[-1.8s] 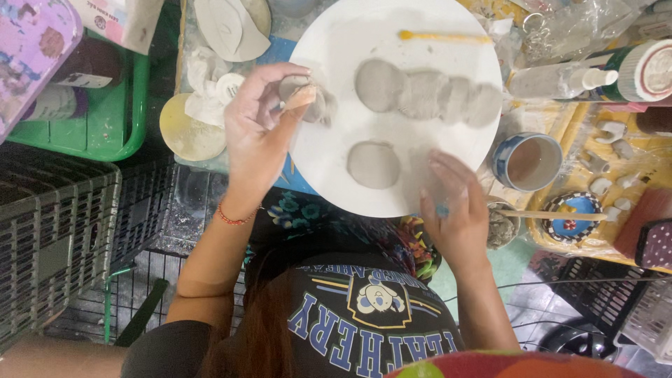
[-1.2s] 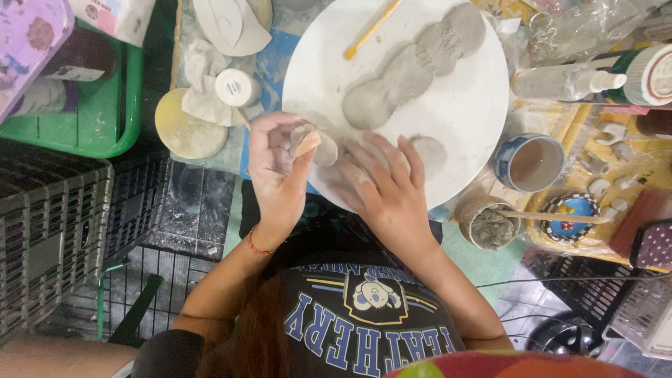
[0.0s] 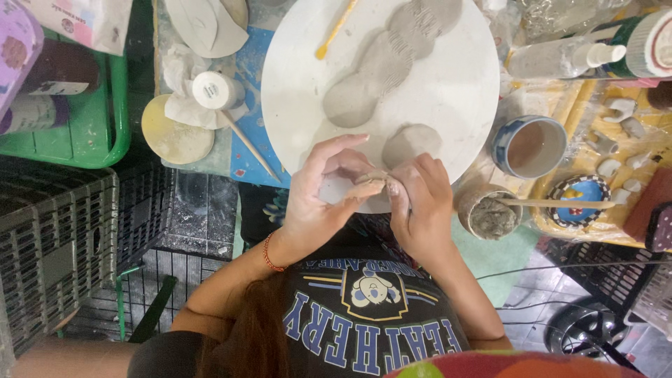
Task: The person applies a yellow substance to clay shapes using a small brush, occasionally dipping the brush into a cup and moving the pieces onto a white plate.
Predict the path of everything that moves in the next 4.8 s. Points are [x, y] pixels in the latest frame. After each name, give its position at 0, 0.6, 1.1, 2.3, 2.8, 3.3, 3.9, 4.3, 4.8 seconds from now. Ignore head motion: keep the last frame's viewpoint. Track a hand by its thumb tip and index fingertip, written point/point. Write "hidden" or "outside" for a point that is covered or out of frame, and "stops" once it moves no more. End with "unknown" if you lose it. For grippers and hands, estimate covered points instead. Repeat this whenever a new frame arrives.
round white turntable plate: [380, 92] [380, 92] [380, 92] [380, 92] [395, 88] [403, 97] [388, 96] stops
small flat gray clay disc: [375, 187] [372, 199] [371, 201] [342, 193] [379, 203] [410, 232] [331, 166] [339, 159] [343, 158]
small yellow brush: [337, 27] [337, 27] [337, 27] [331, 32] [484, 93] [547, 169] [485, 196] [417, 191] [413, 187]
left hand: [376, 188]/[364, 138] [377, 199]/[369, 195] [370, 202]/[360, 198] [353, 200]/[353, 187] [389, 213]/[395, 202] [424, 249]/[429, 236] [345, 163]/[344, 152] [352, 162]/[348, 150] [354, 160]/[348, 149]
right hand: [390, 180]/[390, 177] [391, 186]/[389, 193] [389, 192]/[386, 195] [352, 18]/[349, 8] [493, 116]/[508, 106] [547, 170]/[550, 175] [495, 202]/[501, 195] [421, 195]/[424, 193] [418, 196]/[421, 195]

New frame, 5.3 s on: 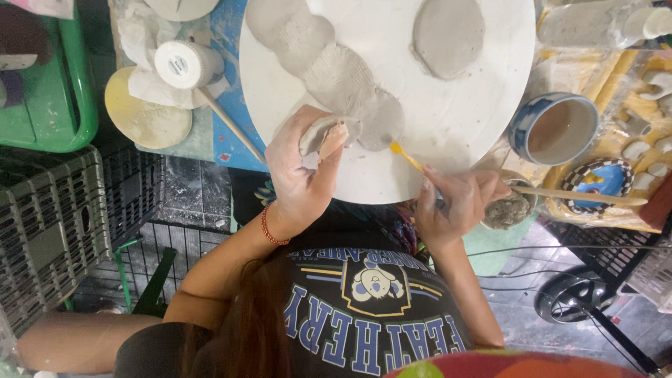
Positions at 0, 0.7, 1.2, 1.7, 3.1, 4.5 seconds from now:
small flat gray clay disc: [329, 134] [368, 173] [388, 192] [382, 190] [409, 200] [333, 157]
small yellow brush: [422, 169] [437, 158] [436, 138] [451, 154] [439, 140] [450, 133]
left hand: [343, 135]/[338, 123] [380, 182]/[382, 169] [396, 200]/[397, 195] [395, 194]/[400, 196] [417, 207]/[423, 206] [342, 157]/[348, 168]
right hand: [428, 177]/[431, 174] [440, 171]/[445, 162] [440, 164]/[445, 154] [455, 167]/[459, 155] [438, 168]/[448, 151] [484, 136]/[478, 126]

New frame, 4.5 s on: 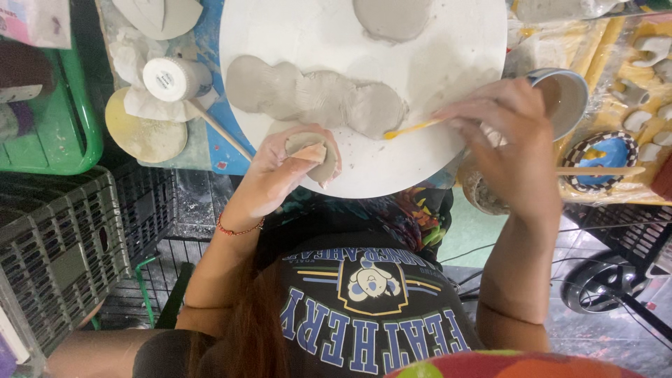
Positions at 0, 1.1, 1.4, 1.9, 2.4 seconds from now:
small flat gray clay disc: [312, 155] [290, 119] [290, 116] [383, 182] [392, 191]
small yellow brush: [426, 124] [398, 124] [537, 134] [545, 130] [546, 200]
left hand: [320, 155]/[328, 165] [307, 122]/[304, 110] [305, 114]/[315, 107] [391, 198]/[409, 166] [402, 200]/[418, 168]
right hand: [460, 124]/[452, 114] [431, 127]/[421, 115] [551, 156]/[552, 145] [546, 156]/[545, 148] [548, 202]/[554, 202]

